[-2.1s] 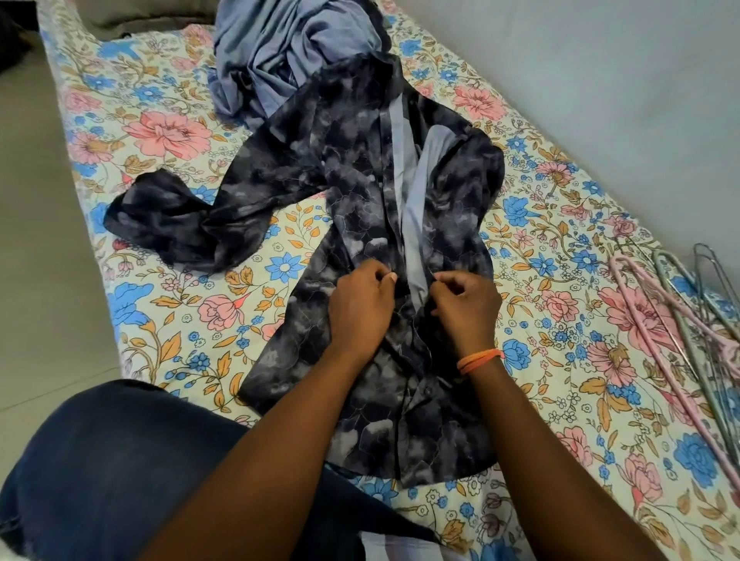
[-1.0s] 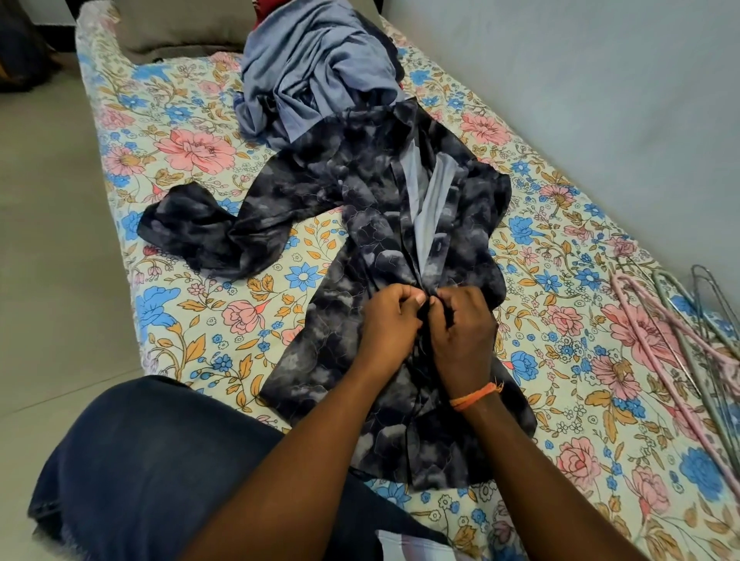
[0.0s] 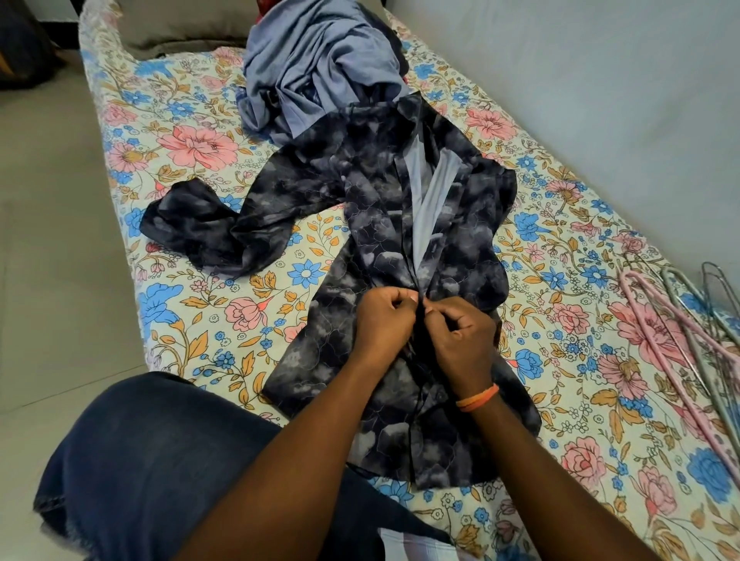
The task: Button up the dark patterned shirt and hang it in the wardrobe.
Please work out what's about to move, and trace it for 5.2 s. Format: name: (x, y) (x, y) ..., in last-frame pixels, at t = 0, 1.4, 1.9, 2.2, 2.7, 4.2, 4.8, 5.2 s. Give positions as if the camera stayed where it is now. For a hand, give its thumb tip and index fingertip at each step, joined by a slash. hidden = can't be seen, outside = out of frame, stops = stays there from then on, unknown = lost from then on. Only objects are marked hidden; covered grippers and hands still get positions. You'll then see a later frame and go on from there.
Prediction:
dark patterned shirt: (391, 266) (393, 270) (394, 260) (390, 250) (391, 237) (425, 285) (411, 304) (413, 307)
left hand: (413, 298)/(427, 302) (413, 295)/(416, 298) (423, 296)/(415, 298) (427, 293)/(415, 293) (400, 263)/(401, 272) (412, 238)/(412, 244) (414, 252)/(420, 260) (412, 257)/(420, 263)
right hand: (432, 306)/(421, 307) (417, 297)/(419, 296) (441, 272)/(439, 276) (423, 255)/(438, 256) (432, 238)/(436, 249) (448, 234)/(446, 234) (431, 257)/(429, 253) (426, 262)/(428, 259)

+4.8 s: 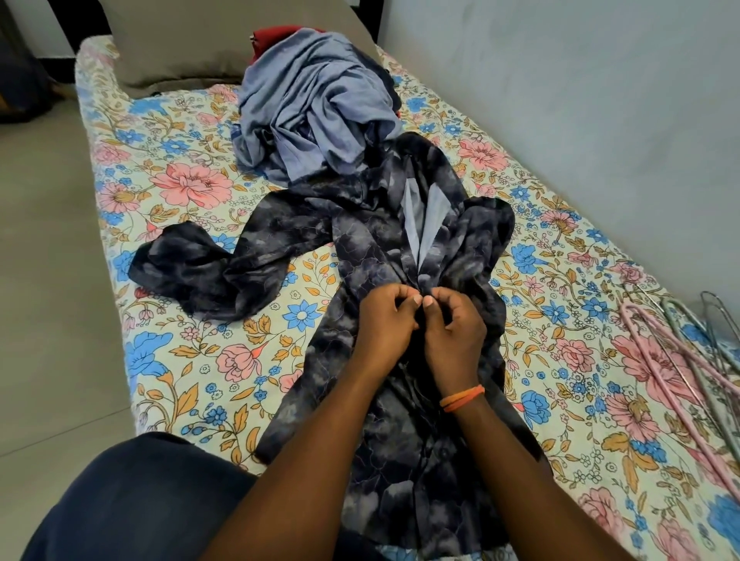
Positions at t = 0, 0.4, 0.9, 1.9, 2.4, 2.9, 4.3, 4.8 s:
dark patterned shirt: (412, 347) (413, 350) (410, 351) (408, 354) (423, 359) (417, 343) (415, 371) (414, 381)
left hand: (413, 293)/(419, 300) (411, 297)/(419, 303) (410, 299)/(416, 303) (408, 296)/(416, 308) (430, 301)/(426, 284) (424, 283)/(424, 274) (418, 296)/(426, 304) (416, 301)/(422, 309)
right hand: (431, 298)/(428, 293) (426, 303)/(428, 299) (426, 308)/(421, 300) (425, 307)/(423, 305) (437, 287)/(439, 280) (432, 286)/(437, 282) (446, 307)/(446, 305) (435, 309)/(434, 309)

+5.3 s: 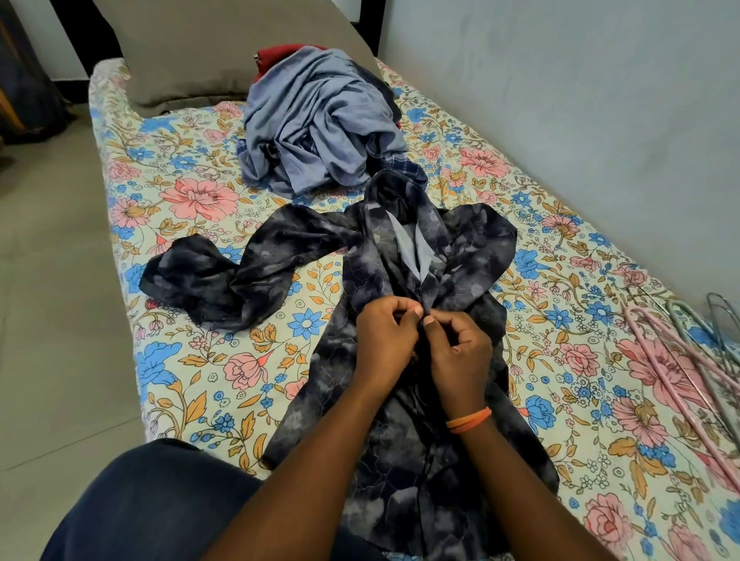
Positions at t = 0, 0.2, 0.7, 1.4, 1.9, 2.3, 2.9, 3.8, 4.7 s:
dark patterned shirt: (414, 382) (414, 377) (412, 375) (416, 374) (415, 366) (412, 358) (411, 361) (411, 370) (409, 379)
left hand: (414, 306)/(421, 310) (418, 309)/(423, 307) (413, 310)/(417, 310) (413, 305)/(421, 312) (421, 315)/(424, 310) (393, 272)/(403, 260) (407, 276)/(406, 281) (415, 293)/(414, 298) (415, 291)/(422, 298)
right hand: (431, 320)/(425, 312) (427, 320)/(428, 311) (418, 319)/(423, 316) (436, 303)/(434, 302) (430, 280)/(429, 286) (417, 262)/(414, 270) (426, 273)/(424, 272) (434, 290)/(436, 293) (430, 300)/(428, 298)

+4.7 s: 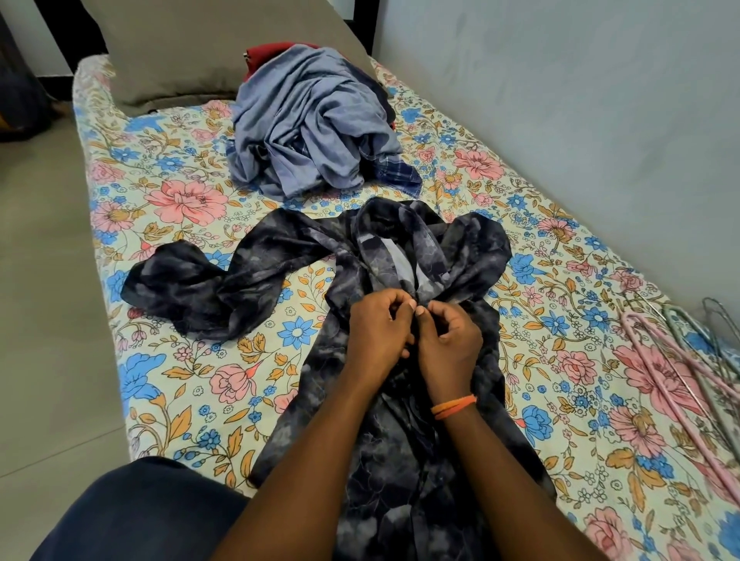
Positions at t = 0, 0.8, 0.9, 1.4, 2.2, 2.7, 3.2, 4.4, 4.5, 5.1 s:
dark patterned shirt: (402, 391) (402, 390) (403, 391) (405, 393) (425, 386) (425, 375) (447, 364) (402, 341) (400, 338) (409, 332)
pink plastic hanger: (684, 386) (684, 386) (684, 386) (684, 386) (684, 386) outside (633, 320) (476, 214) (473, 177) outside
left hand: (408, 300)/(415, 308) (401, 306)/(411, 309) (404, 307)/(411, 310) (399, 301)/(403, 317) (412, 314)/(412, 293) (420, 297)/(416, 291) (488, 255)/(478, 273) (352, 229)/(359, 235) (354, 216)/(364, 219) (359, 130)/(361, 151)
right hand: (423, 308)/(422, 307) (412, 319)/(415, 312) (412, 318)/(416, 314) (408, 317)/(413, 313) (529, 310)/(525, 319) (665, 368)/(675, 352) (535, 255)/(522, 251) (481, 168)/(481, 188) (484, 134)/(487, 158) (529, 13)/(510, 75)

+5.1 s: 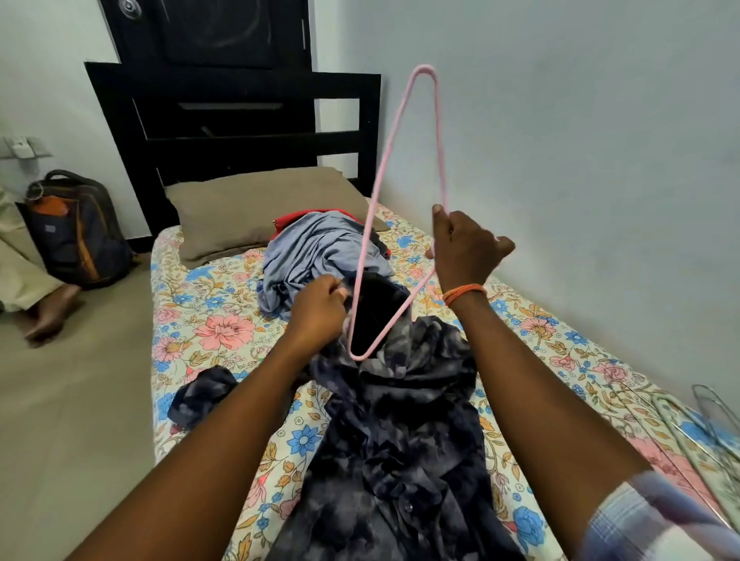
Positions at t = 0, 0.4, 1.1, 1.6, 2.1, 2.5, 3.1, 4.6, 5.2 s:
dark patterned shirt: (387, 434) (386, 423) (287, 425) outside hidden hidden hidden hidden hidden
pink plastic hanger: (407, 220) (364, 267) (156, 285) outside hidden hidden hidden hidden hidden
left hand: (340, 284)/(343, 297) (280, 227)/(286, 241) (177, 252)/(187, 252) outside outside outside unknown
right hand: (439, 209)/(440, 238) (382, 272)/(408, 279) (286, 302)/(305, 287) outside outside unknown

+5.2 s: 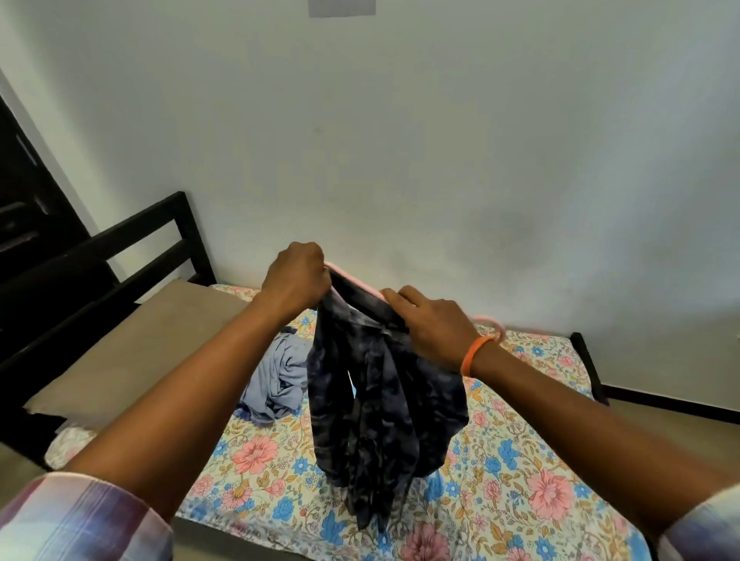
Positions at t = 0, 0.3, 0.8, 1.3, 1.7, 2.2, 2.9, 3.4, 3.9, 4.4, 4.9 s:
dark patterned shirt: (379, 399) (361, 413) (376, 413) (402, 415) (412, 408) (360, 404) (399, 420) (412, 396) (399, 379) (388, 375) (370, 410)
pink plastic hanger: (376, 295) (411, 389) (337, 291) (406, 324) (463, 352) (397, 376) (425, 335) (433, 297) (432, 289) (415, 299) (388, 352)
left hand: (318, 274)/(314, 284) (331, 272)/(331, 288) (310, 288)/(316, 300) (332, 296)/(327, 300) (355, 283)/(356, 288) (350, 265)/(342, 281) (364, 297)/(366, 299) (384, 316)/(375, 283) (380, 292)/(366, 301) (366, 316)/(350, 314) (317, 436)/(295, 425)
right hand: (414, 327)/(387, 287) (363, 309)/(354, 258) (373, 320)/(347, 285) (354, 330)/(341, 300) (387, 326)/(360, 312) (410, 415)/(413, 379) (402, 276)/(408, 266) (400, 233)/(411, 221) (428, 274)/(443, 288) (420, 296)/(437, 319) (389, 344)/(403, 355)

